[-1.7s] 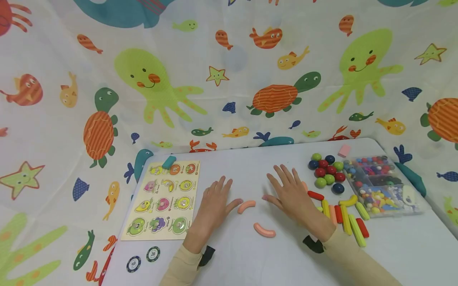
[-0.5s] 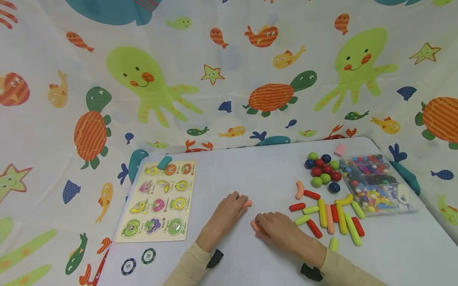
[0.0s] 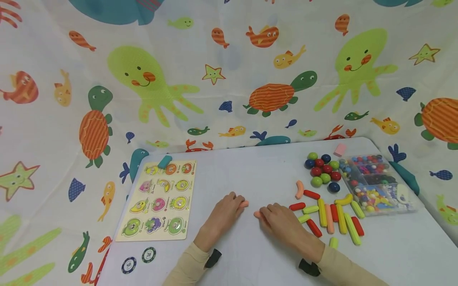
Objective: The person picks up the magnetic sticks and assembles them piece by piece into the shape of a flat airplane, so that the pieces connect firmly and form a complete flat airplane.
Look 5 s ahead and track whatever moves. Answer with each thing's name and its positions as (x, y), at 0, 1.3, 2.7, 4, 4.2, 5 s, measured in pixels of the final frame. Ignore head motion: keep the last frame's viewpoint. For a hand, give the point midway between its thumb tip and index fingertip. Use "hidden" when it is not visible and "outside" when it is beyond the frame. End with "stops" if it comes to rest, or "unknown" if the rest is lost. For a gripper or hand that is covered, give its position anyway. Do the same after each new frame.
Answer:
pink curved magnetic stick: (244, 204) (243, 205) (241, 205) (231, 218) stops
pink curved magnetic stick: (258, 215) (252, 205) (250, 204) (235, 197) stops
left hand: (241, 207) (240, 208) (238, 208) (228, 204) stops
right hand: (256, 219) (252, 209) (249, 206) (297, 188) (307, 193) (308, 192)

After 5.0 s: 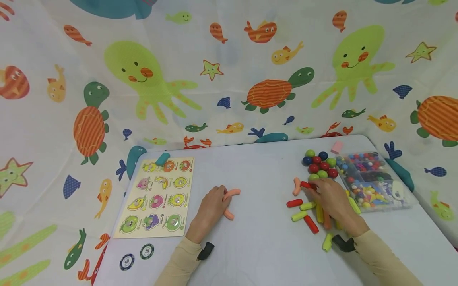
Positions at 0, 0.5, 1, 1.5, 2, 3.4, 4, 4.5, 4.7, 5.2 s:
short red magnetic stick: (308, 186) (270, 185) (249, 192) (247, 191) (246, 190) stops
short red magnetic stick: (294, 203) (294, 203) (294, 203) (294, 203) (294, 203) (291, 202) (275, 202) (251, 211) (249, 212) (246, 213)
left hand: (224, 199) (224, 199) (225, 199) (225, 199) (228, 200) (233, 216) stops
right hand: (305, 189) (267, 188) (247, 195) (244, 194) (247, 193) (288, 205) (271, 206) (247, 214) (245, 215) (242, 216)

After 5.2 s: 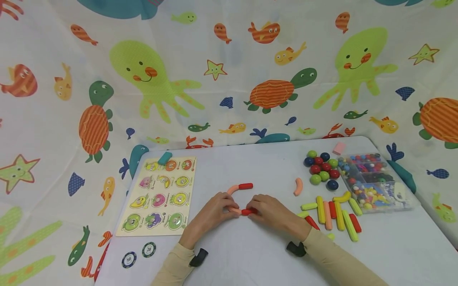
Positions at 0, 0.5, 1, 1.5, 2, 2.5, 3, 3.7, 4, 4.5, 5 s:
green magnetic ball: (316, 180) (316, 180) (316, 180) (316, 180) (316, 180) (315, 178) (313, 179) (277, 178) (266, 182) (259, 185) (256, 186)
left hand: (235, 214) (234, 214) (233, 203) (230, 188) (234, 183) (238, 186) stops
right hand: (244, 215) (243, 216) (259, 203) (295, 181) (313, 177) (313, 179) (310, 179) (273, 180) (261, 185) (254, 188) (252, 188)

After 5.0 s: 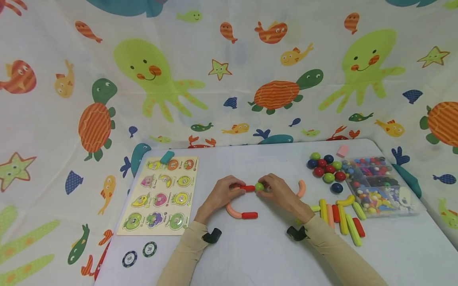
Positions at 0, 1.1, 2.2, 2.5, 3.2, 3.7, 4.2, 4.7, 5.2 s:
dark blue magnetic ball: (336, 188) (336, 188) (338, 189) (338, 188) (334, 184) (298, 191) (270, 210) (264, 212) (263, 212)
left hand: (241, 189) (236, 193) (243, 204) (246, 211) (249, 218) stops
right hand: (254, 190) (287, 184) (337, 188) (337, 191) (329, 187) (294, 195) (265, 212) (260, 215) (258, 216)

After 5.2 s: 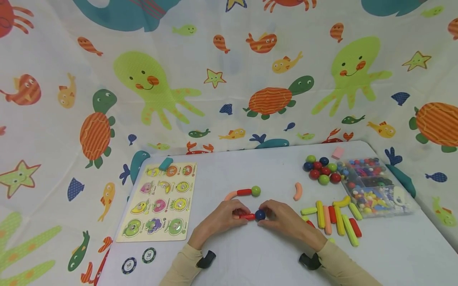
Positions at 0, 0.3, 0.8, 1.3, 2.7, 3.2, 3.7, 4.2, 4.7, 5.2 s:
pink curved magnetic stick: (223, 216) (223, 216) (223, 216) (223, 216) (223, 216) (223, 216) (223, 216) (213, 216) stops
pink curved magnetic stick: (230, 195) (227, 194) (219, 194) (214, 195) hidden hidden hidden hidden hidden hidden
short red magnetic stick: (244, 192) (241, 192) (232, 191) stops
short red magnetic stick: (248, 217) (245, 216) (236, 214) (231, 214) stops
green magnetic ball: (256, 191) (253, 190) (244, 188) (239, 189) stops
dark blue magnetic ball: (260, 214) (257, 214) (248, 212) (243, 213) stops
short lime magnetic stick: (309, 211) (309, 211) (309, 211) (309, 211) (308, 210) (306, 206) (289, 193) (263, 183) (245, 177) (241, 177)
left hand: (245, 219) (242, 218) (234, 217) (230, 218) (228, 195) stops
right hand: (255, 218) (252, 218) (243, 216) (239, 216) (301, 213) (302, 210) (285, 197) (258, 187) (242, 180) (236, 179)

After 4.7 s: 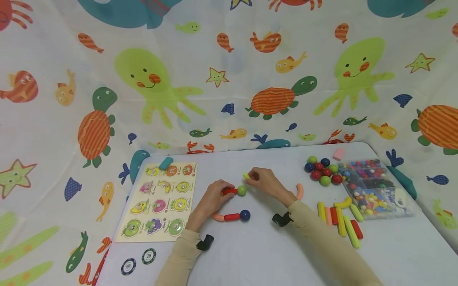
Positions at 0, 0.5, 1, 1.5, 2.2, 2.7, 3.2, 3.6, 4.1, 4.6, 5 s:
green magnetic ball: (325, 181) (325, 181) (325, 181) (325, 181) (326, 182) (326, 183) (323, 181) (312, 175) (285, 168) (255, 167) (244, 169)
left hand: (230, 192) (231, 193) (231, 193) (231, 193) (232, 193) (233, 190) (234, 184) (238, 183) (240, 184) stops
right hand: (243, 181) (238, 179) (238, 181) (264, 172) (320, 176) (322, 181) (319, 181) (308, 175) (282, 170) (251, 167) (240, 169)

